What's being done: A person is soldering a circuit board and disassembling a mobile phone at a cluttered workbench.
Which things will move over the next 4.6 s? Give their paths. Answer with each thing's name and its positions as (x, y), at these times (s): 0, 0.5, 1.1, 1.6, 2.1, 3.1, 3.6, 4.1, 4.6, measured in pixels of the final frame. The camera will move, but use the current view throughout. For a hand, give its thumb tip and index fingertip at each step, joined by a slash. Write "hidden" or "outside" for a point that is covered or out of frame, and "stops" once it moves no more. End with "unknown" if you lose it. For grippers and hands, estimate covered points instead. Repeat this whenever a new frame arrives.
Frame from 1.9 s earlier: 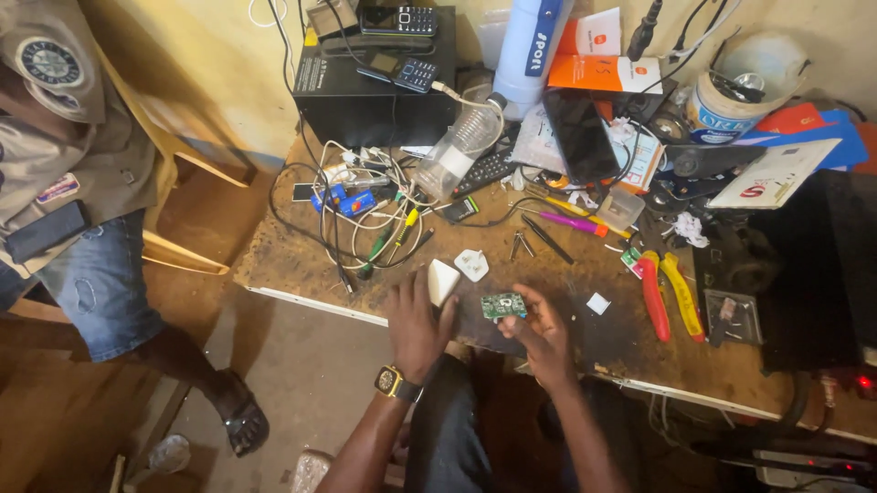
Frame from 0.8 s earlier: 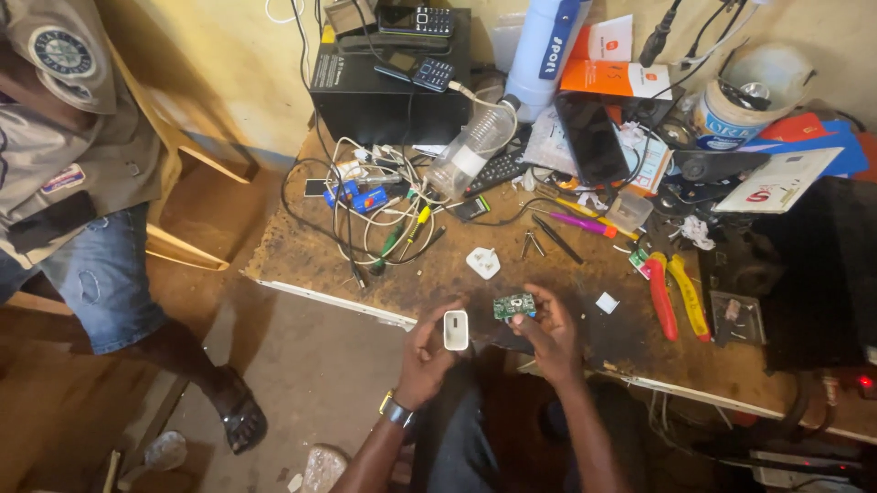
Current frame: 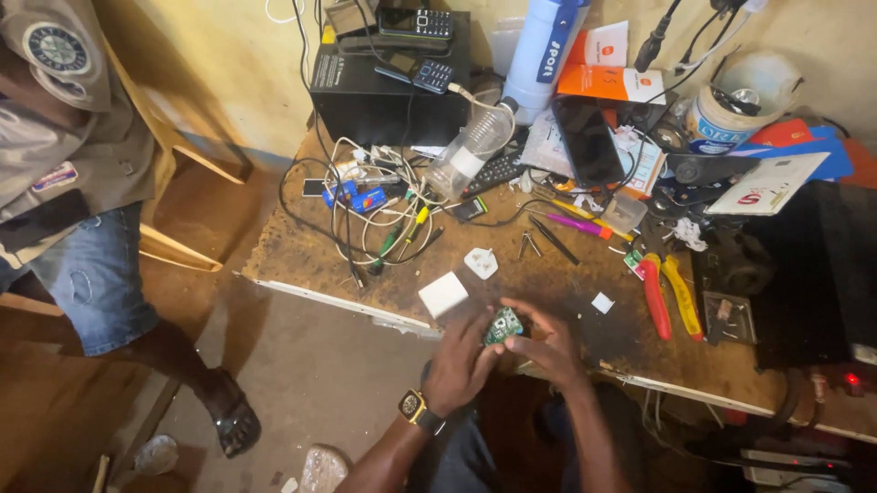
green circuit board: (503, 326) (496, 325) (501, 338) (501, 341) (505, 348) (505, 348) (505, 350) (509, 353) (515, 358)
small white square pad: (602, 303) (602, 303) (622, 305) (588, 344) (523, 355) (517, 352) hidden hidden hidden
left hand: (498, 347)/(492, 309) (473, 329)/(498, 322) (493, 354)/(505, 321) (507, 353)/(500, 316) (513, 361)/(506, 321) (512, 360)/(510, 330) (511, 359)/(511, 334) (513, 362)/(516, 337) (515, 366)/(523, 345)
right hand: (508, 339)/(505, 304) (631, 321)/(626, 294) (630, 317)/(625, 310) (602, 350)/(599, 344) (536, 361)/(528, 352) (528, 361)/(523, 353) (528, 360)/(526, 340) (528, 363)/(525, 344) (531, 358)/(522, 349)

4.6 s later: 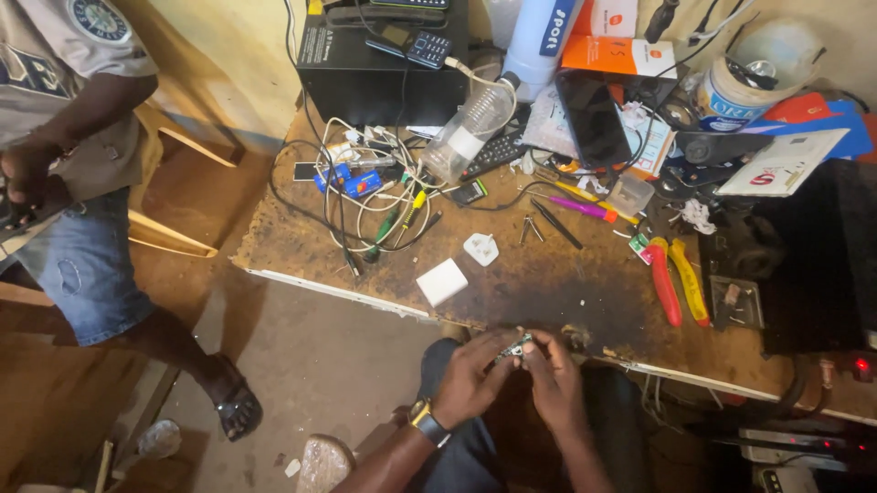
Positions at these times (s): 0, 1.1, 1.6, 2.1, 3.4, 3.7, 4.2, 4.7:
white charger casing: (441, 282) (441, 282) (449, 281) (433, 280) (424, 257) (417, 256) (411, 252) (411, 252)
green circuit board: (514, 346) (502, 339) (506, 311) (458, 266) (434, 237) hidden hidden hidden
green keypad mobile phone: hidden (313, 243) (313, 243) (313, 243) (313, 243) (313, 243) (316, 240) (362, 266)
grey keypad piece with square hole: hidden (319, 238) (319, 238) (319, 238) (319, 238) (319, 238) (320, 235) (368, 258)
thin grey keypad strip: hidden hidden (304, 252) (304, 252) (304, 252) (304, 252) (307, 250) (358, 278)
left hand: (514, 355)/(522, 334) (502, 346)/(507, 323) (449, 298)/(436, 269) (437, 296)/(419, 266) (372, 282)/(361, 268) (309, 269)/(297, 255) (326, 265)/(315, 243) (345, 276)/(347, 262)
right hand: (530, 346)/(522, 336) (511, 345)/(510, 332) (516, 311)/(526, 297) (463, 269)/(475, 259) (424, 255)/(440, 225) (417, 251)/(427, 235) (399, 235)/(407, 217) (449, 251)/(454, 232)

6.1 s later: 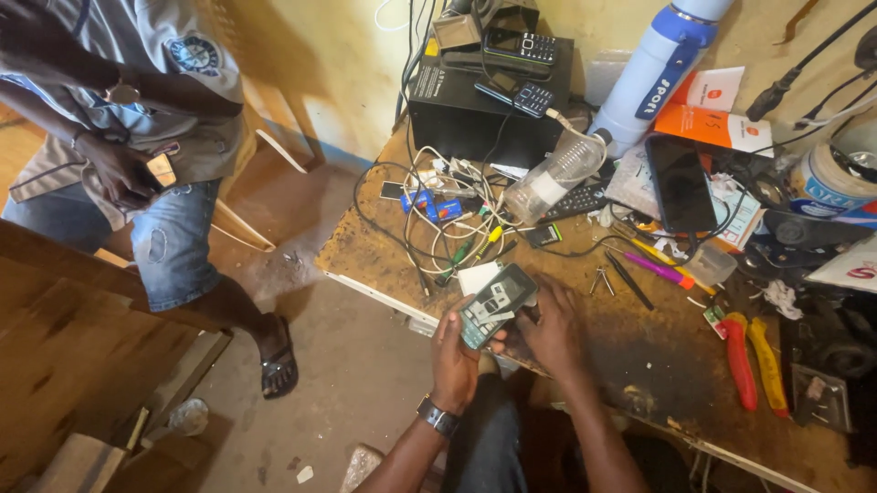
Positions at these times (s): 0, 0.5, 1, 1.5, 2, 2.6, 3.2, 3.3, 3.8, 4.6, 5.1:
green keypad mobile phone: (496, 305) (499, 298) (542, 320) (556, 328) (561, 332) (634, 346) (647, 339) (644, 339) (608, 327) (587, 317) (587, 318)
grey keypad piece with square hole: (496, 299) (500, 292) (541, 311) (553, 319) (559, 324) (624, 335) (637, 353) (635, 354) (629, 359) (616, 339) (616, 339)
thin grey keypad strip: (499, 318) (503, 310) (545, 330) (557, 338) (564, 345) (629, 354) hidden hidden hidden hidden (639, 331)
left hand: (454, 314)/(475, 296) (461, 313)/(476, 290) (504, 336)/(522, 316) (516, 346)/(529, 320) (524, 352)/(535, 329) (609, 374)/(613, 353) (619, 373)/(611, 343) (613, 373)/(607, 342) (575, 358)/(562, 326) (562, 347)/(545, 318) (561, 348)/(544, 319)
right hand: (517, 317)/(531, 276) (541, 287)/(545, 273) (617, 353)/(614, 343) (625, 369)/(623, 359) (621, 368)/(619, 358) (654, 335)/(634, 327) (643, 320)/(621, 325) (635, 325)/(624, 335) (629, 331)/(622, 331) (632, 309)/(615, 302) (658, 331)/(641, 315)

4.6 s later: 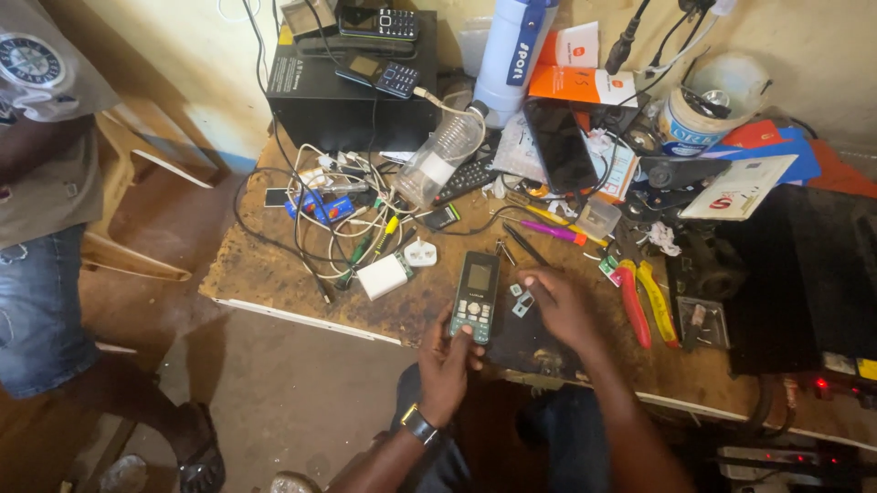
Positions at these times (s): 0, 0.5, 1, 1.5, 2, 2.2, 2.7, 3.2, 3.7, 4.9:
right hand: (529, 278)/(517, 272) (559, 292)/(543, 280) (578, 300)/(563, 291) (597, 304)/(588, 295) (553, 316)/(548, 319) (560, 309)/(553, 305) (546, 305)/(538, 299) (549, 304)/(541, 294) (510, 329)/(503, 319) (508, 328)/(498, 318)

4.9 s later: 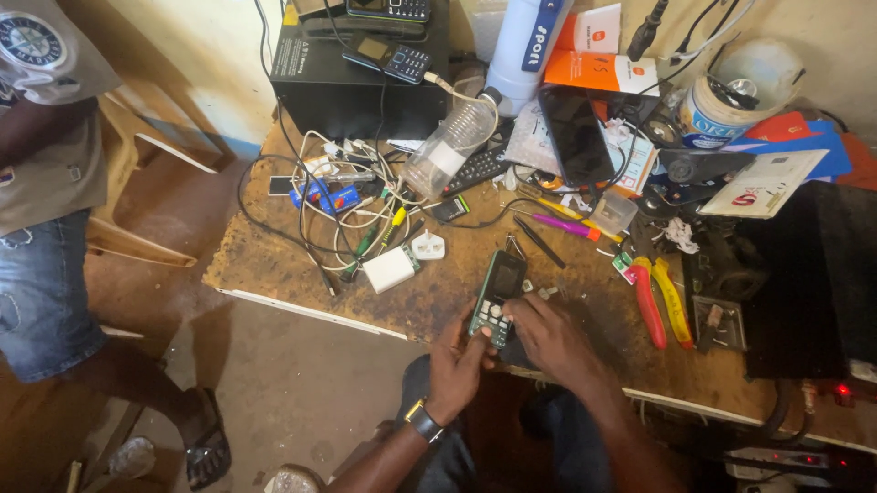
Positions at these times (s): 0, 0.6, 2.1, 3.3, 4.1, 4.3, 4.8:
green keypad mobile phone: (497, 297) (497, 299) (495, 296) (457, 282) stops
left hand: (486, 331)/(478, 299) (484, 329)/(477, 300) (482, 327)/(473, 298) (445, 308)/(432, 285) (461, 316)/(451, 310) (524, 347)/(524, 332) (528, 339)/(530, 322)
right hand: (517, 323)/(507, 313) (520, 324)/(504, 317) (539, 314)/(528, 301) (561, 306)/(560, 292) (557, 301)/(556, 284) stops

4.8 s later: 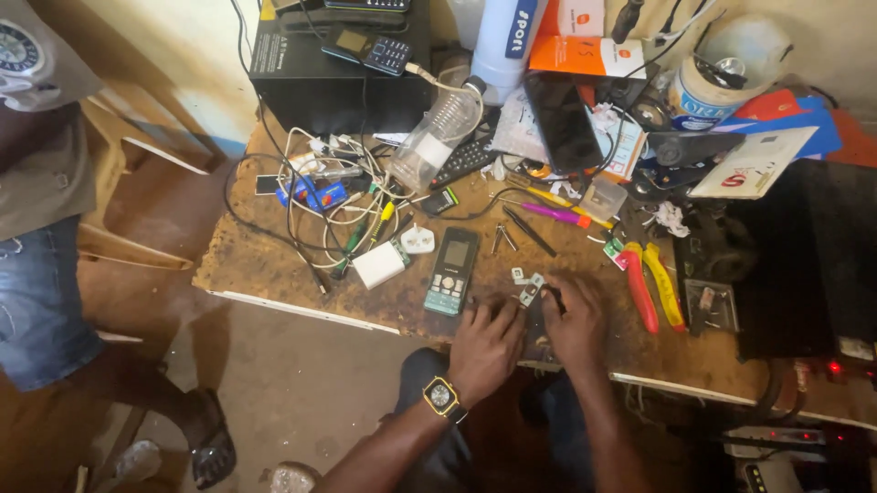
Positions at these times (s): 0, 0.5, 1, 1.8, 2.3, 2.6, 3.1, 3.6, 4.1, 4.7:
grey keypad piece with square hole: (530, 290) (533, 294) (538, 294) (533, 305) (533, 306) (530, 303) (530, 305) (530, 304) (514, 300) (518, 301)
left hand: (524, 330)/(525, 312) (521, 336)/(526, 309) (519, 318)/(521, 304) (517, 318)/(523, 312) (518, 319)/(521, 318) (513, 315)/(519, 314) (519, 319)/(521, 313) (523, 319)/(524, 309) (506, 314)/(507, 308) (510, 316)/(511, 309)
right hand: (546, 289)/(547, 273) (545, 285)/(548, 272) (551, 290)/(554, 282) (546, 300)/(549, 291) (542, 303)/(544, 294) (523, 320)/(536, 290) (525, 318)/(534, 287) (525, 317)/(534, 286) (540, 302)/(542, 293) (534, 297)/(542, 293)

